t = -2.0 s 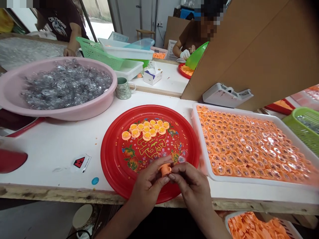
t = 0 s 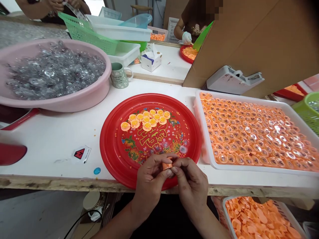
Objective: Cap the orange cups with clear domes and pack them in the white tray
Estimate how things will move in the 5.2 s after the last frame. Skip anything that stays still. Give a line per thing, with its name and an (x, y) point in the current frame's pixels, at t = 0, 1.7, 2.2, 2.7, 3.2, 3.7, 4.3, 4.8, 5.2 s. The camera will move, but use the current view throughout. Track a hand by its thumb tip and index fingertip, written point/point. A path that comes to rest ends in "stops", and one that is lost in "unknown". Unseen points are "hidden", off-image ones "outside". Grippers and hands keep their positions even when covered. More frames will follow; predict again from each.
orange cup with yellow insert: (167, 166) (219, 96) (214, 97) hidden hidden hidden hidden hidden hidden
orange cup with yellow insert: (125, 126) (125, 126) (124, 128) (122, 131) (132, 146) (147, 153) (156, 156) stops
clear plastic dome: (168, 169) (219, 96) (214, 96) hidden hidden hidden hidden hidden hidden
clear plastic dome: hidden hidden hidden hidden hidden (161, 153) (166, 152) (172, 157) (171, 158)
right hand: (176, 166)/(173, 171) (222, 87)/(220, 88) (216, 89)/(215, 91) (208, 95)/(208, 97) (151, 156)/(147, 160) (168, 156)/(160, 145) (180, 165)/(165, 150) (173, 156)/(174, 153) (172, 156)/(172, 155)

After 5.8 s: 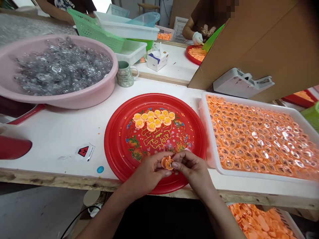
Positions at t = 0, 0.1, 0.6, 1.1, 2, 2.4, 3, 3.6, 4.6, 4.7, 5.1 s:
orange cup with yellow insert: (167, 163) (168, 163) (171, 162) (173, 164) (179, 146) hidden hidden hidden hidden hidden hidden
orange cup with yellow insert: (137, 118) (137, 118) (137, 118) (137, 118) (137, 118) (137, 118) (132, 122) (148, 153) (159, 155) stops
clear plastic dome: (170, 164) (170, 165) (172, 165) (174, 167) (180, 149) hidden hidden hidden hidden hidden hidden
clear plastic dome: hidden hidden hidden hidden hidden hidden hidden (165, 154) (178, 157) stops
left hand: (172, 173)/(178, 156) (172, 172)/(179, 156) (173, 168)/(179, 153) (174, 167)/(181, 161) (158, 137)/(162, 134) unknown
right hand: (171, 162)/(174, 162) (172, 163)/(174, 163) (176, 163)/(176, 164) (178, 165)/(179, 168) (180, 146)/(178, 148) unknown

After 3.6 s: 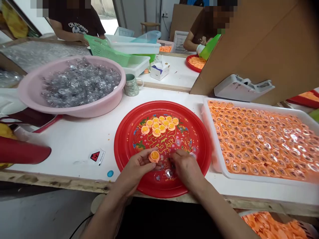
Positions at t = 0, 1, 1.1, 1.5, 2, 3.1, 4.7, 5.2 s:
orange cup with yellow insert: (155, 157) (165, 159) (166, 159) (167, 159) (171, 160) (178, 164) hidden hidden
orange cup with yellow insert: (145, 129) (145, 129) (145, 129) (145, 129) (145, 129) (145, 129) (145, 130) (158, 156)
clear plastic dome: (171, 158) (183, 160) (183, 160) (183, 160) (182, 162) (182, 166) hidden hidden
left hand: (160, 162)/(158, 149) (171, 156)/(170, 151) (171, 157)/(169, 153) (172, 158)/(171, 150) (173, 155)/(174, 150) (182, 167)/(181, 155) (150, 129)/(145, 129) (162, 158)/(162, 153)
right hand: (175, 158)/(171, 162) (185, 159)/(183, 158) (185, 159)/(184, 158) (185, 160)/(183, 157) (183, 161)/(185, 160) (189, 168)/(186, 169) (234, 104)/(236, 105) (180, 158)/(173, 159)

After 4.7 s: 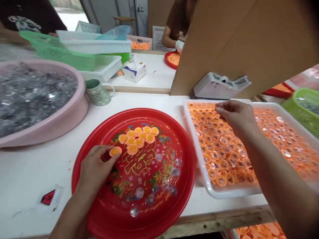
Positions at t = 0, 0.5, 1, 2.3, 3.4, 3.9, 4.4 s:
orange cup with yellow insert: (116, 152) (128, 192) (116, 194) (137, 196) (149, 198) (148, 200) (146, 206)
clear plastic dome: hidden hidden (138, 187) (151, 206) (150, 200) (148, 205) (145, 214)
left hand: (119, 152)/(115, 152) (131, 196)/(132, 187) (120, 202)/(124, 183) (142, 202)/(141, 186) (147, 203)/(155, 186) (147, 209)/(152, 195) (146, 215)/(150, 201)
right hand: (213, 110)/(214, 109) (159, 184)/(150, 187) (143, 192)/(138, 196) (150, 209)/(151, 193) (148, 201)/(155, 190) (153, 201)/(156, 200) (157, 208)/(150, 216)

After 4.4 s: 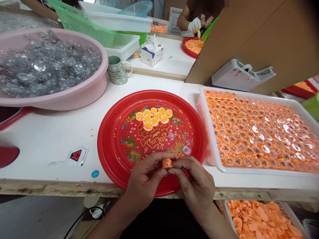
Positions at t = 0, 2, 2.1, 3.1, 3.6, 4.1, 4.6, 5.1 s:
orange cup with yellow insert: (140, 116) (140, 113) (137, 116) (137, 136) (121, 126) (139, 143) stops
left hand: (168, 168)/(173, 158) (144, 115)/(142, 112) (142, 117)/(139, 115) (137, 136)/(140, 131) (125, 125)/(125, 120) (138, 139)/(143, 139) (142, 162)/(147, 153) (163, 156)/(167, 154)
right hand: (177, 166)/(172, 169) (246, 89)/(246, 93) (229, 100)/(227, 99) (162, 151)/(155, 153) (127, 147)/(127, 141) (184, 130)/(176, 126) (176, 151)/(167, 142) (167, 159)/(161, 154)

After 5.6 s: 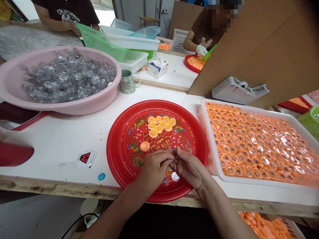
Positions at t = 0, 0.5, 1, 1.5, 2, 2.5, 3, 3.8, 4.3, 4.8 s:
orange cup with yellow insert: (145, 146) (145, 146) (146, 145) (150, 146) (151, 146) (151, 148) (151, 148) (162, 159) (171, 169) (171, 170)
clear plastic dome: (173, 158) (162, 155) (144, 142) (143, 142) (152, 137) (160, 157) (165, 159) (176, 160) (173, 170) (175, 170)
left hand: (170, 159)/(177, 160) (141, 155)/(144, 158) (146, 148)/(145, 148) (149, 150)/(145, 146) (146, 149)/(144, 147) (138, 144)/(145, 140) (141, 146)/(150, 143) (168, 163)/(166, 154) (178, 172)/(177, 166) (178, 174)/(182, 159)
right hand: (176, 147)/(171, 151) (164, 153)/(163, 152) (146, 147)/(140, 143) (147, 146)/(140, 147) (150, 141)/(151, 139) (159, 163)/(160, 153) (167, 160)/(165, 158) (178, 161)/(175, 155) (178, 165)/(171, 166) (181, 170)/(178, 171)

